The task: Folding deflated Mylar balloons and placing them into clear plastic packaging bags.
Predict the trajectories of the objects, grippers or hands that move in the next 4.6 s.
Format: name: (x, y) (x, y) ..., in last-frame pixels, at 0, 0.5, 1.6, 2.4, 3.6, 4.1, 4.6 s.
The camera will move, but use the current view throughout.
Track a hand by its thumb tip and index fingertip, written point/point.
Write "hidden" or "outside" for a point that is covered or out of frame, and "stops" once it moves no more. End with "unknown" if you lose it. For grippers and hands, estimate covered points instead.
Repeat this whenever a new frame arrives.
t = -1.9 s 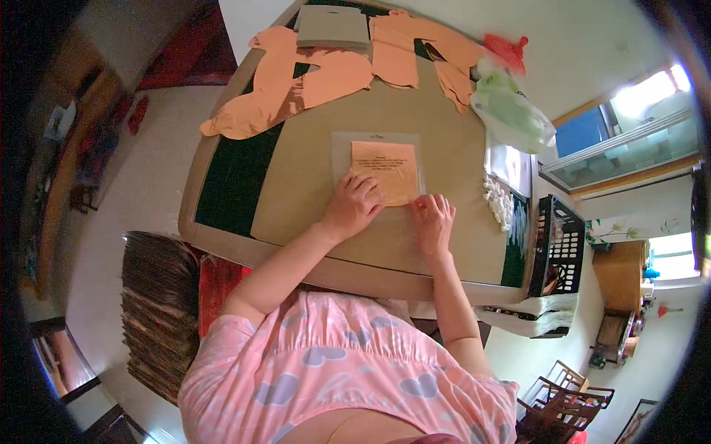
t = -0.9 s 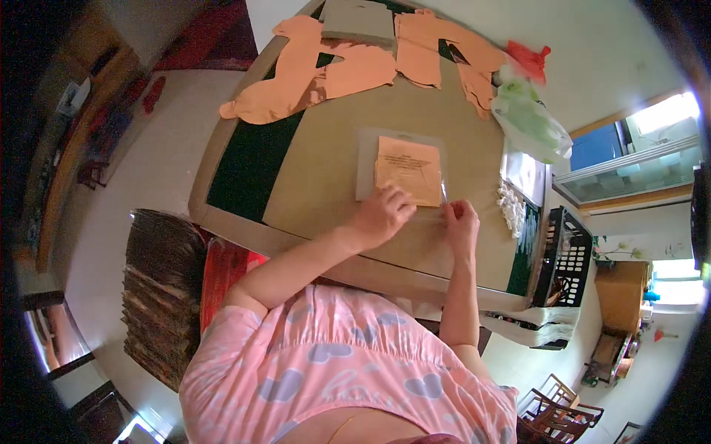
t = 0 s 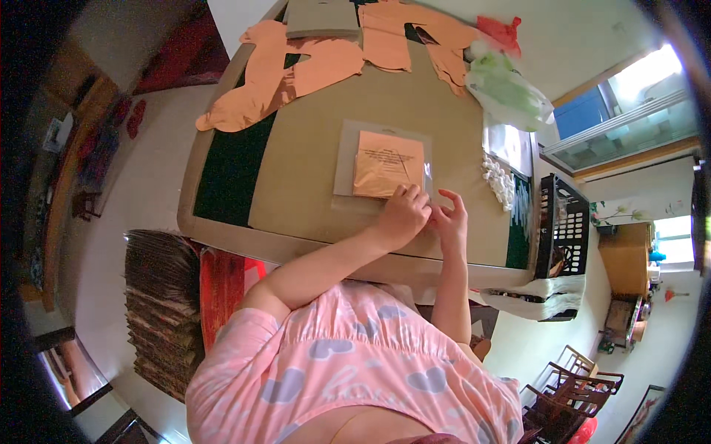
left hand: (423, 217)/(418, 213) (430, 220)/(424, 218) (425, 214)/(421, 212) (430, 215)/(427, 213) (321, 203)/(316, 186) (355, 202)/(350, 199) (354, 199)/(353, 197)
right hand: (432, 204)/(439, 191) (436, 207)/(442, 189) (435, 207)/(445, 189) (437, 208)/(444, 188) (430, 226)/(430, 217) (430, 210)/(435, 210) (427, 207)/(432, 208)

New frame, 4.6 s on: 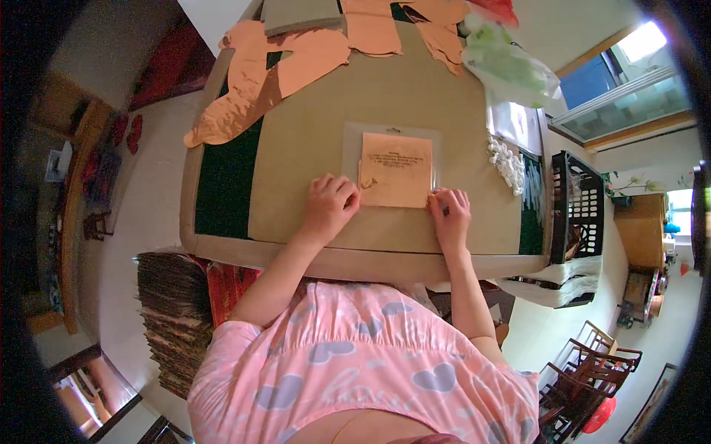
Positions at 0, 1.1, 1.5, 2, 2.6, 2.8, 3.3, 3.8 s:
clear bag with folded rose-gold balloons: (394, 169) (391, 160) (391, 161) (388, 163) (390, 158) (385, 163) (308, 207) (245, 284)
left hand: (355, 197)/(352, 196) (343, 182)/(345, 178) (353, 198)/(352, 183) (364, 214)/(365, 199) (354, 224)/(355, 206) (302, 243)/(301, 227) (229, 302)/(206, 284) (237, 295)/(233, 278)
right hand: (432, 198)/(437, 198) (400, 210)/(388, 191) (381, 213)/(370, 191) (423, 215)/(420, 191) (410, 120)/(411, 116) (416, 150)/(411, 143) (349, 170)/(336, 150) (226, 252)/(229, 250)

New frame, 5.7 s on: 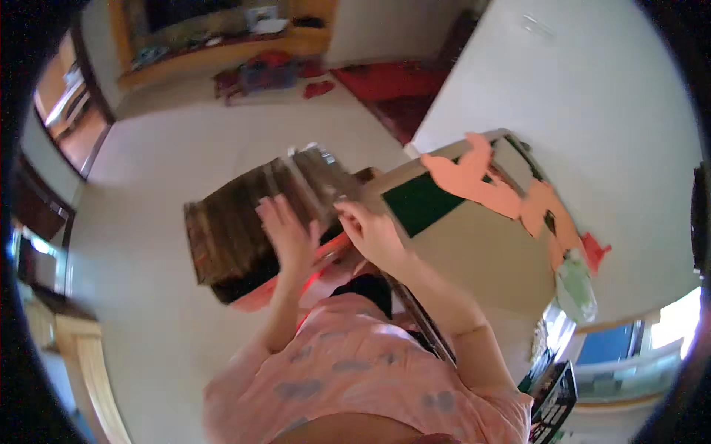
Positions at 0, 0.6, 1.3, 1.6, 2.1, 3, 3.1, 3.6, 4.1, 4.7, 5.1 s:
rose-gold letter A foil balloon: (493, 196) (493, 196) (495, 192) (494, 192) (464, 159) (515, 196) (510, 256) (492, 281) (493, 272) (502, 269) (499, 268)
left hand: (315, 221)/(285, 196) (484, 231)/(485, 229) (492, 203)/(489, 200) (494, 171)/(490, 169) (433, 72)/(430, 77) (508, 249)/(508, 249) (488, 288)/(492, 287) (471, 278)/(477, 271) (456, 194)/(461, 178) (477, 247)/(485, 236) (518, 261)/(522, 255)
right hand: (346, 220)/(343, 205) (498, 294)/(499, 289) (506, 224)/(508, 213) (497, 228)/(499, 218) (496, 225)/(499, 215) (564, 239)/(567, 229) (561, 252)/(563, 241) (506, 313)/(521, 303) (518, 307)/(531, 297) (532, 287)/(535, 285) (546, 252)/(550, 253)

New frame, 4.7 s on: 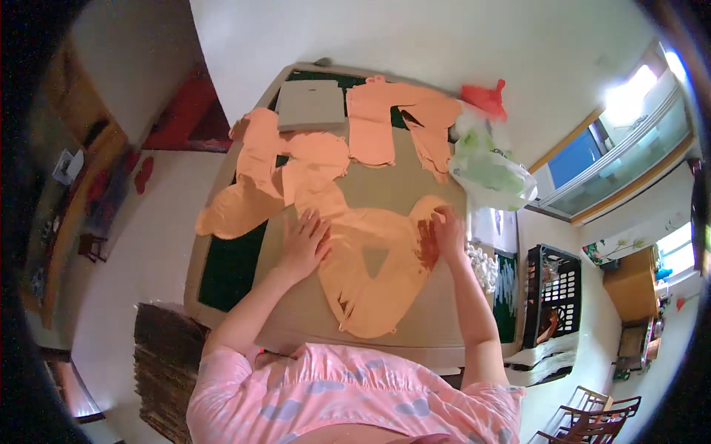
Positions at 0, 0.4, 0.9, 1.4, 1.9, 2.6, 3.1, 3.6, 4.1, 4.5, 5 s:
rose-gold letter A foil balloon: (375, 239) (318, 236) stops
rose-gold tapered foil balloon: (433, 127) (432, 120) (433, 99) (385, 227) (349, 218) (183, 203) (184, 214) (226, 206) (382, 296) (374, 278) (365, 287)
rose-gold tapered foil balloon: hidden hidden hidden hidden hidden (443, 80) (429, 123) (420, 129) stops
left hand: (327, 243)/(327, 224) (393, 205)/(393, 193) (409, 186)/(406, 178) (382, 203)/(379, 198) (360, 210)/(351, 213) (153, 215)/(154, 209) (159, 222)/(156, 215) (196, 213)/(190, 205) (367, 279)/(375, 262) (365, 278)/(359, 256) (371, 282)/(364, 257)
right hand: (434, 216)/(437, 207) (429, 153)/(433, 149) (447, 114)/(449, 119) (425, 220)/(420, 229) (394, 209)/(389, 207) (455, 106)/(463, 95) (442, 134)/(445, 135) (391, 157)/(395, 145) (401, 233)/(390, 227) (445, 217)/(441, 213) (384, 253)/(376, 243)

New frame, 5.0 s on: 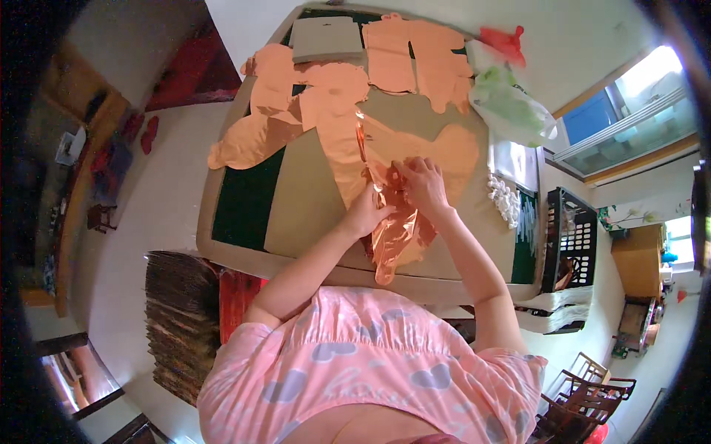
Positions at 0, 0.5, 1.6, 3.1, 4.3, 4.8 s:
rose-gold tapered foil balloon: (398, 200) (398, 193) (392, 189) (389, 175) (407, 135) (407, 135)
left hand: (396, 207)/(388, 182) (387, 205)/(373, 183) (365, 215)/(369, 194) (356, 179)/(360, 159) (381, 89)/(380, 83) (387, 97)/(388, 92)
right hand: (408, 179)/(400, 169) (402, 149)/(409, 144) (398, 178)/(401, 157) (403, 153)/(407, 133) (397, 82)/(397, 81) (402, 77)/(402, 79)

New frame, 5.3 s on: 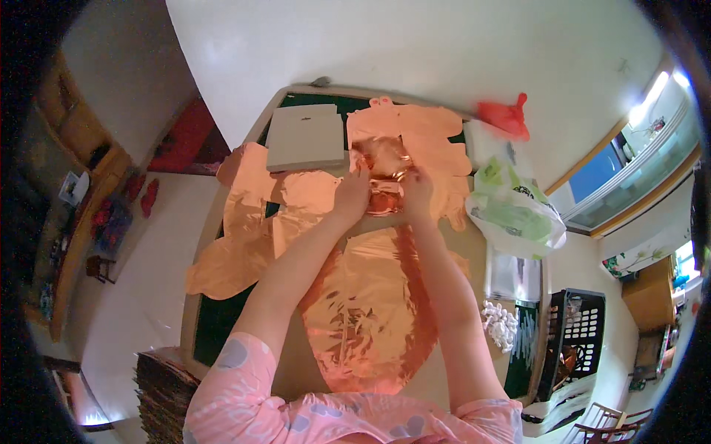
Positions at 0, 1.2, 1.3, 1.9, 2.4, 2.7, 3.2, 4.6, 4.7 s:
rose-gold long foil balloon: (383, 155) (523, 194) (515, 208) (512, 309) (419, 316) (431, 316) (382, 299) stops
rose-gold long foil balloon: hidden (376, 119) (379, 118) (326, 146) (326, 146) (326, 146) (326, 146) (309, 128) (308, 127)
left hand: (366, 187)/(366, 175) (386, 151)/(369, 128) (388, 152)/(370, 127) (445, 192)/(452, 167) (411, 311)/(418, 262) (399, 326)/(409, 269) (354, 364)/(373, 361) (329, 146)/(310, 119) (331, 143)/(310, 116)
right hand: (409, 169)/(407, 169) (618, 319)/(630, 301) (615, 321)/(626, 301) (596, 300)/(597, 286) (559, 316)/(573, 276) (395, 320)/(386, 275) (438, 237)/(428, 215) (416, 328)/(418, 310) (416, 327)/(418, 310)

